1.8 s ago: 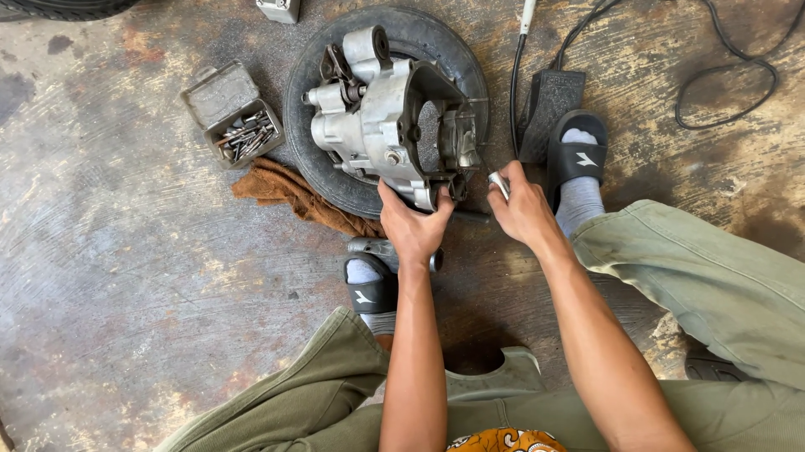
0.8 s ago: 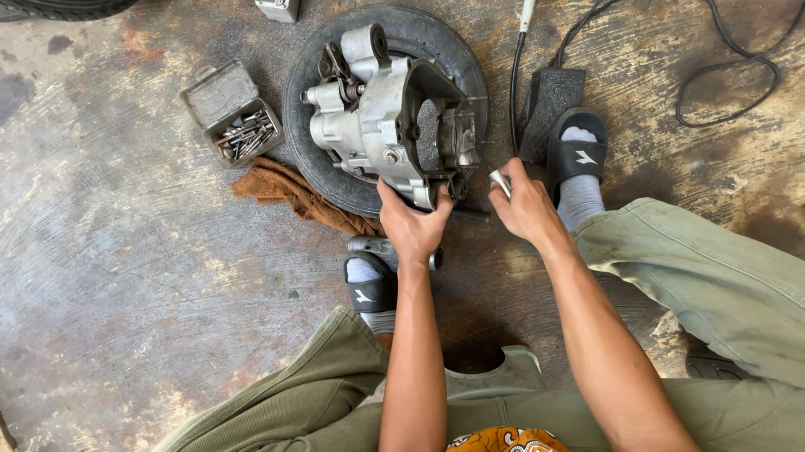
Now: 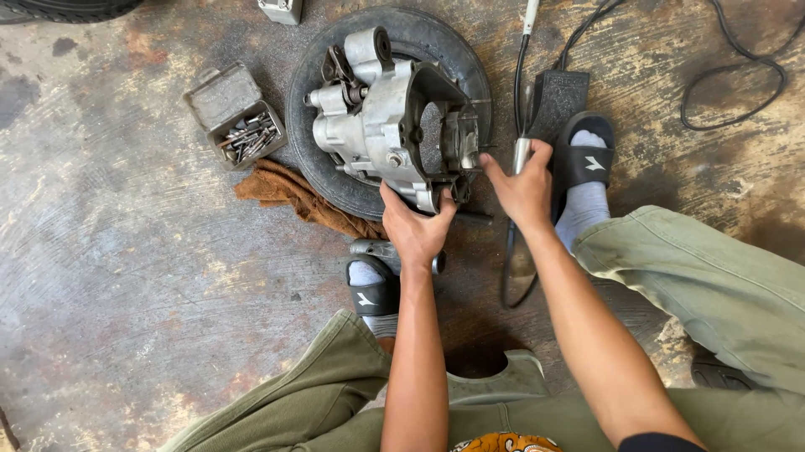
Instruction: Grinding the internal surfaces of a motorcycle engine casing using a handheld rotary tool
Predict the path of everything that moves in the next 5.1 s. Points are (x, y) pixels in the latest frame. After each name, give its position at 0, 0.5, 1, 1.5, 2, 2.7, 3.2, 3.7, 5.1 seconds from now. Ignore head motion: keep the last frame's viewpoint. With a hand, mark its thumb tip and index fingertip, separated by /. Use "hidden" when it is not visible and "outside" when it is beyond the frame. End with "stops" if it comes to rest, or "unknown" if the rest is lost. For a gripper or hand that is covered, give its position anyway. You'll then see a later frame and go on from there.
aluminium engine casing: (395, 123) (394, 121) (382, 128) (354, 156) (369, 172) (343, 180) (356, 177) (365, 175) (373, 162)
silver rotary tool handpiece: (521, 156) (510, 143) (513, 142) (580, 105) (591, 120) (585, 130) (571, 147) (550, 149) (506, 146)
left hand: (451, 194)/(394, 173) (454, 191)/(393, 171) (433, 196)/(392, 180) (412, 254)/(378, 230) (428, 272)/(399, 246) (365, 268)/(364, 239) (343, 246)/(351, 213) (350, 239)/(362, 211) (349, 205)/(363, 192)
right hand: (488, 158)/(526, 146) (474, 146)/(517, 137) (488, 137)/(514, 133) (554, 112)/(585, 80) (566, 128)/(599, 97) (538, 159)/(589, 94) (514, 181)/(575, 106) (503, 175)/(558, 111) (468, 177)/(503, 119)

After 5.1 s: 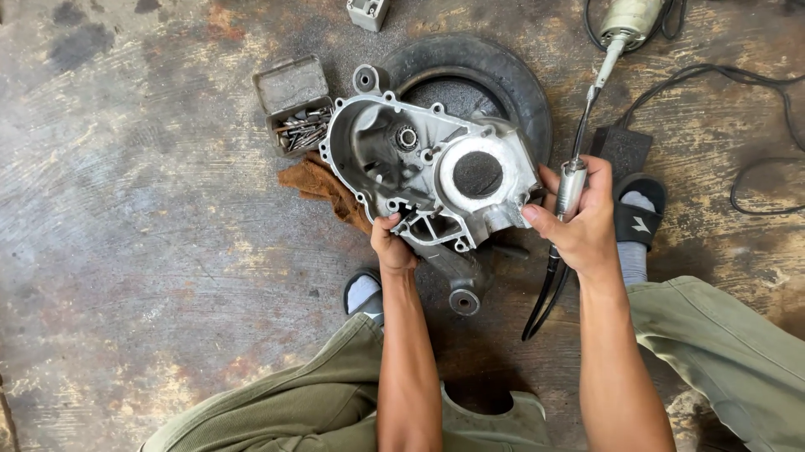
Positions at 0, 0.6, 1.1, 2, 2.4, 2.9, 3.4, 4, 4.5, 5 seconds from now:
aluminium engine casing: (428, 176) (437, 162) (449, 153) (461, 159) (457, 163) (459, 168) stops
silver rotary tool handpiece: (570, 191) (562, 169) (594, 182) (545, 230) (542, 235) (541, 225) (542, 221) (541, 215) stops
left hand: (388, 211)/(403, 202) (405, 184)/(422, 192) (417, 183)/(429, 192) (441, 192)/(437, 193) (437, 204)/(423, 201) (441, 208)/(427, 202) stops
right hand: (527, 212)/(571, 165) (523, 177)/(563, 149) (581, 187)/(603, 166) (537, 231)/(548, 210) (536, 241)/(544, 221) (535, 229)/(543, 210) (534, 225)/(544, 208) (533, 220)/(543, 199) stops

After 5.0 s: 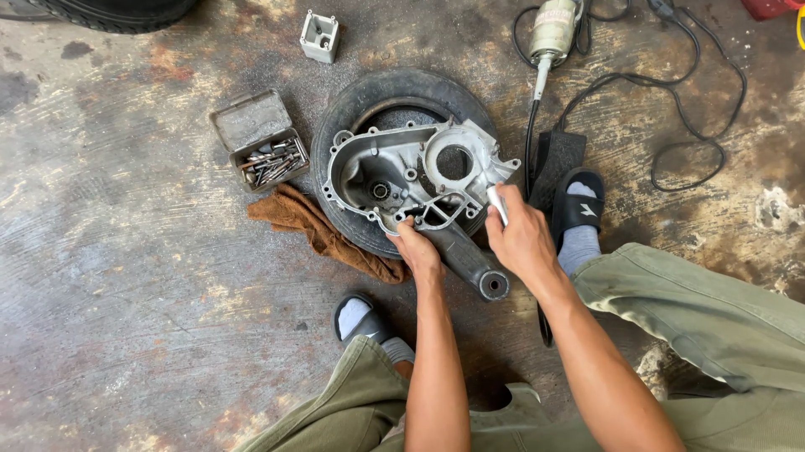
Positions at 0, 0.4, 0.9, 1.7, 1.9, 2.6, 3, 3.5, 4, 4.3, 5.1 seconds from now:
silver rotary tool handpiece: (498, 205) (498, 205) (499, 202) (495, 202) (491, 202) (489, 198) (488, 191) stops

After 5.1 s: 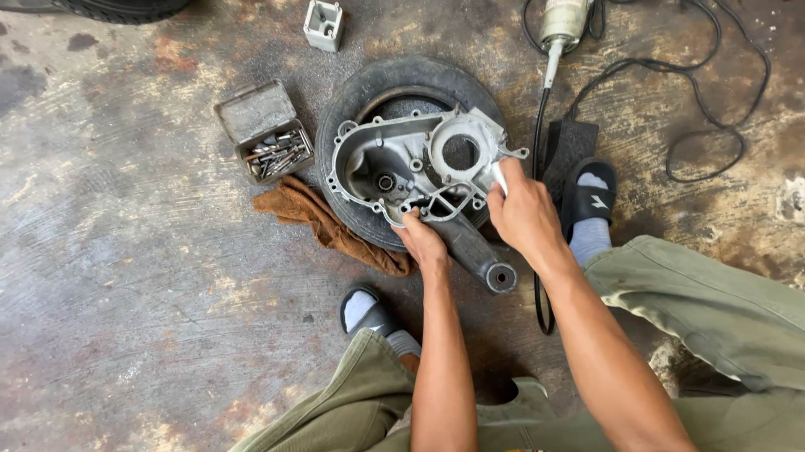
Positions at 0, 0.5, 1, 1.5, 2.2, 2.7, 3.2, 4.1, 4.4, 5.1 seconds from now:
silver rotary tool handpiece: (499, 180) (506, 190) (503, 194) (504, 192) (503, 208) (507, 202) (507, 208) (502, 205) stops
right hand: (495, 188)/(500, 174) (501, 198)/(506, 177) (498, 202)/(501, 182) (500, 200)/(503, 179) (496, 216)/(499, 194) (502, 208)/(506, 189) (502, 214)/(507, 195) (496, 210)/(502, 189) stops

